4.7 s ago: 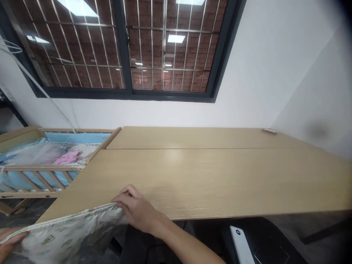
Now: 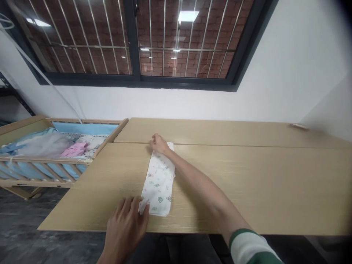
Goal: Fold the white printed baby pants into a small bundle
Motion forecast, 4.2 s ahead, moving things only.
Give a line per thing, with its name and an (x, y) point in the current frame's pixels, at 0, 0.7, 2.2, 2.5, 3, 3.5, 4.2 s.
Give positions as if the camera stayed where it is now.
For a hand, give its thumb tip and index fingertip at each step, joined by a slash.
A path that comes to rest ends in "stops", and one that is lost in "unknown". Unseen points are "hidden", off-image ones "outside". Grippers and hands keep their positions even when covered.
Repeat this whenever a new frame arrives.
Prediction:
white printed baby pants: (158, 180) (160, 176) (169, 181) (168, 177) (178, 199) (173, 170) (172, 169)
left hand: (145, 204)/(142, 202) (164, 226)/(167, 205) (172, 224)/(177, 206) (161, 224)/(166, 216) (161, 253)/(173, 250) (164, 149)/(165, 149) (175, 197)/(175, 188)
right hand: (150, 141)/(152, 138) (150, 191)/(141, 179) (162, 153)/(158, 144) (175, 211)/(173, 209) (199, 244)/(188, 244) (178, 151)/(178, 147) (165, 179)/(158, 163)

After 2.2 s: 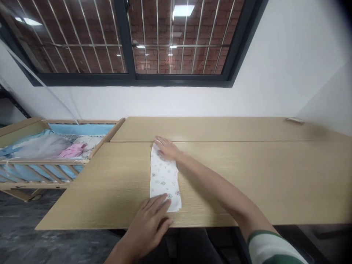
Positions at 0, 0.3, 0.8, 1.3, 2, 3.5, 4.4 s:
white printed baby pants: (164, 178) (163, 174) (172, 195) (169, 167) (167, 167) (168, 169) (170, 177)
left hand: (167, 219)/(172, 202) (156, 220)/(161, 212) (155, 247)/(166, 243) (158, 147)/(160, 147) (171, 193)/(170, 185) (166, 195)/(167, 185) (159, 192)/(160, 186)
right hand: (158, 151)/(154, 142) (169, 207)/(168, 205) (191, 237)/(181, 237) (173, 148)/(173, 144) (160, 176)/(152, 161) (165, 147)/(163, 138) (187, 188)/(177, 184)

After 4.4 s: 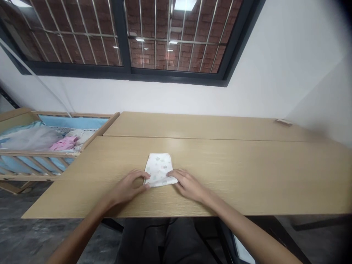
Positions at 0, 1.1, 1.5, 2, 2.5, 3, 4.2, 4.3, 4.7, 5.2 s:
white printed baby pants: (159, 170) (157, 160) (158, 158) (159, 160) (160, 159) (160, 154) (161, 155) (160, 156) stops
left hand: (148, 184)/(149, 178) (155, 155)/(152, 145) (161, 165)/(158, 152) (157, 165)/(150, 152) (157, 169)/(156, 155) (150, 157)/(148, 149) (166, 179)/(170, 172) (166, 179)/(168, 172) (165, 179)/(168, 167) (165, 178)/(168, 166)
right hand: (175, 181)/(166, 176) (164, 157)/(163, 145) (158, 164)/(157, 153) (165, 160)/(167, 149) (168, 167)/(164, 153) (167, 145)/(169, 137) (154, 167)/(147, 163) (155, 165)/(149, 159) (156, 157)/(151, 149) (158, 147)/(156, 141)

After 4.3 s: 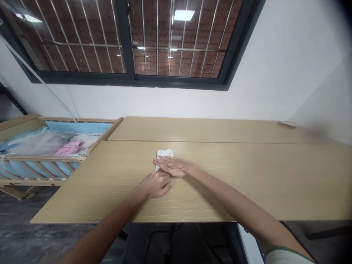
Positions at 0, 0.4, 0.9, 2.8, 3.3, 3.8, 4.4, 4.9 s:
white printed baby pants: (164, 160) (164, 162) (165, 162) outside (54, 253) (142, 201) (160, 193) (161, 189)
right hand: (160, 169)/(153, 163) (160, 161)/(155, 153) (162, 151)/(159, 145) (44, 244)/(65, 244) (82, 232)/(84, 214) (176, 162)/(169, 153) (183, 164)/(179, 164) (178, 158)/(174, 156)

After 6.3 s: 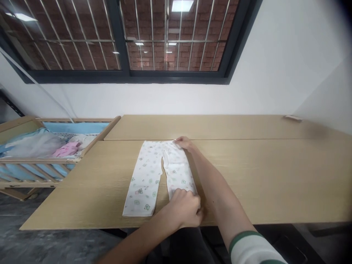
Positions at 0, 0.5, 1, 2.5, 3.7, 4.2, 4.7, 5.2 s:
white printed baby pants: (158, 175) (154, 175) (146, 180) (144, 177) (153, 173) (157, 187) (158, 162) (159, 164)
left hand: (203, 211)/(195, 208) (175, 201)/(176, 217) (130, 207)/(124, 227) (141, 226)/(148, 207) (141, 223)/(148, 212) (138, 227)/(147, 221) (150, 143)/(149, 144) (154, 153)/(151, 148)
right hand: (173, 142)/(176, 142) (169, 135)/(171, 135) (144, 139)/(146, 135) (135, 172)/(131, 162) (155, 207)/(156, 201) (172, 225)/(160, 223) (166, 146)/(166, 144) (165, 147)/(163, 143)

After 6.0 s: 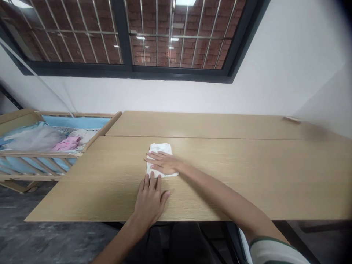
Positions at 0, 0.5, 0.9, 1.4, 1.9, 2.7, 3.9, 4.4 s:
white printed baby pants: (161, 161) (161, 162) (161, 161) (159, 160) (162, 171) (162, 163) (160, 158) (161, 158)
left hand: (167, 190)/(160, 176) (165, 190)/(160, 176) (164, 189)/(160, 176) (150, 178)/(154, 175) (148, 181)/(149, 182) (151, 163)/(148, 167) (159, 160)/(153, 149) (158, 160)/(157, 153)
right hand: (151, 168)/(144, 161) (153, 150)/(150, 143) (158, 142)/(158, 137) (168, 166)/(167, 167) (175, 188)/(170, 184) (173, 157)/(174, 155) (164, 158)/(165, 148) (167, 158)/(165, 149)

